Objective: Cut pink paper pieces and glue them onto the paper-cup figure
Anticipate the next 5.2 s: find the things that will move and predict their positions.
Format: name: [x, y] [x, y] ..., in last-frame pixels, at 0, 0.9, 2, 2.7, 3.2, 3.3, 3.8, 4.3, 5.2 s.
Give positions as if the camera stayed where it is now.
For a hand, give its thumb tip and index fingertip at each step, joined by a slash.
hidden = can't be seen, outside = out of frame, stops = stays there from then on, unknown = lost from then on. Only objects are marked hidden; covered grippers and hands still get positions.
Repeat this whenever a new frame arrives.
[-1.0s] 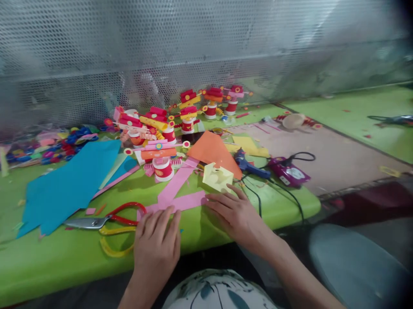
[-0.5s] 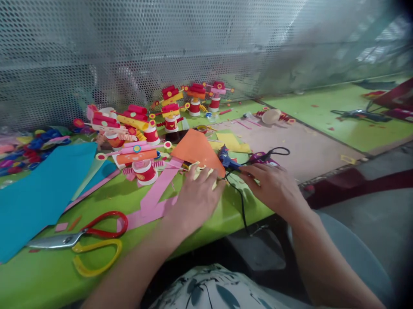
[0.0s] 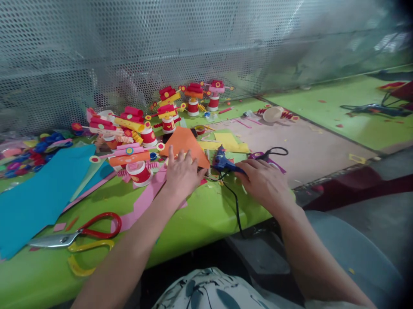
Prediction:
pink rectangular paper strip: [152, 209] [152, 209] [152, 209] [150, 210] [197, 194] [198, 195] [193, 191] [184, 197] [195, 197]
dark gray pen: hidden hidden [241, 190] [165, 223] [203, 209] [205, 208] [178, 210] [192, 199] [172, 210]
pale yellow paper scrap: [181, 160] [172, 155] [166, 159] stops
left hand: [205, 167]/[197, 160] [188, 162]/[191, 159] [225, 202]/[215, 212] [112, 260]/[100, 278] [135, 228]/[145, 215] [142, 222]/[155, 208] [145, 222]/[159, 208] [139, 222]/[156, 210] [138, 221]/[154, 214]
right hand: [238, 171]/[236, 166] [201, 164]/[206, 166] [234, 188]/[226, 187] [161, 226]/[144, 221] [198, 212]/[186, 205] [198, 211]/[188, 205] [172, 211]/[161, 205] [185, 199]/[178, 190] [159, 208]/[159, 210]

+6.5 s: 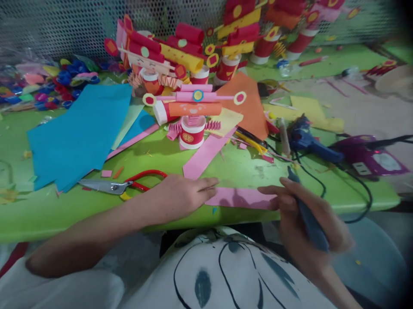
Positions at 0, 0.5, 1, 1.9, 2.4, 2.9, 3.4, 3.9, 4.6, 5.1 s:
pink rectangular paper strip: [245, 198] [241, 185] [243, 200] [248, 178] stops
dark gray pen: [269, 202] [290, 216] [257, 212] [261, 198] [284, 199] [296, 199] [250, 195] [242, 197] stops
left hand: [202, 195]/[214, 190] [230, 229]/[217, 203] [222, 195]/[223, 190] [204, 187]/[204, 182] [195, 191]/[204, 189] [193, 192]/[206, 188] [194, 191]/[204, 188] stops

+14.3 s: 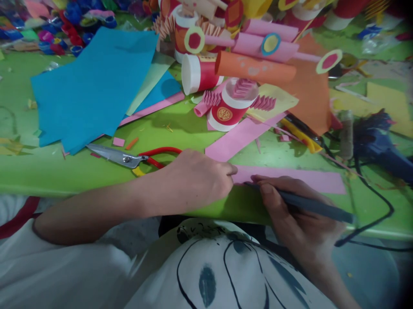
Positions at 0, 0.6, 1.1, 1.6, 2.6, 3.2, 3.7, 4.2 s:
pink rectangular paper strip: [288, 175] [288, 175] [288, 175] [288, 176] [288, 176] [285, 180] stops
dark gray pen: [301, 202] [303, 203] [306, 203] [311, 206] [310, 205] [385, 233] outside outside
left hand: [214, 177]/[221, 182] [213, 177]/[220, 182] [211, 175]/[218, 182] [212, 175]/[220, 181] [211, 176]/[218, 183] [215, 179]/[220, 185] [227, 181]/[228, 185] [227, 180]/[230, 184]
right hand: [259, 186]/[258, 183] [262, 186]/[260, 183] [265, 184]/[262, 182] [265, 189]/[262, 184] [268, 186]/[262, 187] [260, 223]/[256, 196] [384, 203]/[398, 183] [386, 118]/[374, 98]

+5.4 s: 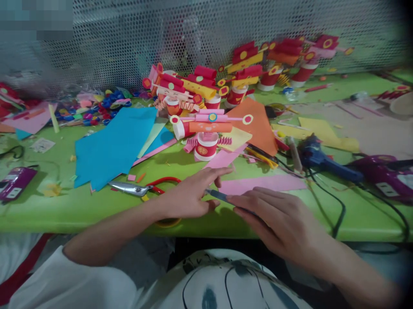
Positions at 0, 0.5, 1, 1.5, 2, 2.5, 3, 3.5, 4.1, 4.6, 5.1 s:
dark gray pen: [221, 197] [219, 196] [304, 115] [296, 124] stops
pinkish-beige marker: [294, 154] [294, 154] [294, 154] [297, 157] [307, 157] [238, 202] [255, 208] [251, 200] [251, 201] [250, 191] [248, 189]
left hand: [216, 202]/[234, 169] [209, 200]/[224, 153] [216, 187]/[224, 185] [216, 187]/[224, 189] [220, 189]/[223, 189] [230, 199]/[239, 189] [229, 201]/[233, 196] [228, 197]/[227, 195] [229, 198]/[227, 197] [230, 193]/[227, 192] [231, 196]/[229, 186]
right hand: [239, 208]/[225, 200] [239, 209]/[228, 206] [319, 122]/[314, 119] [289, 140]/[303, 142] [302, 129]/[310, 136] [242, 208]/[241, 211] [257, 213]/[254, 212] [296, 129]/[301, 121] [275, 125]/[278, 118] [273, 182]/[260, 170] [260, 188]/[250, 182]

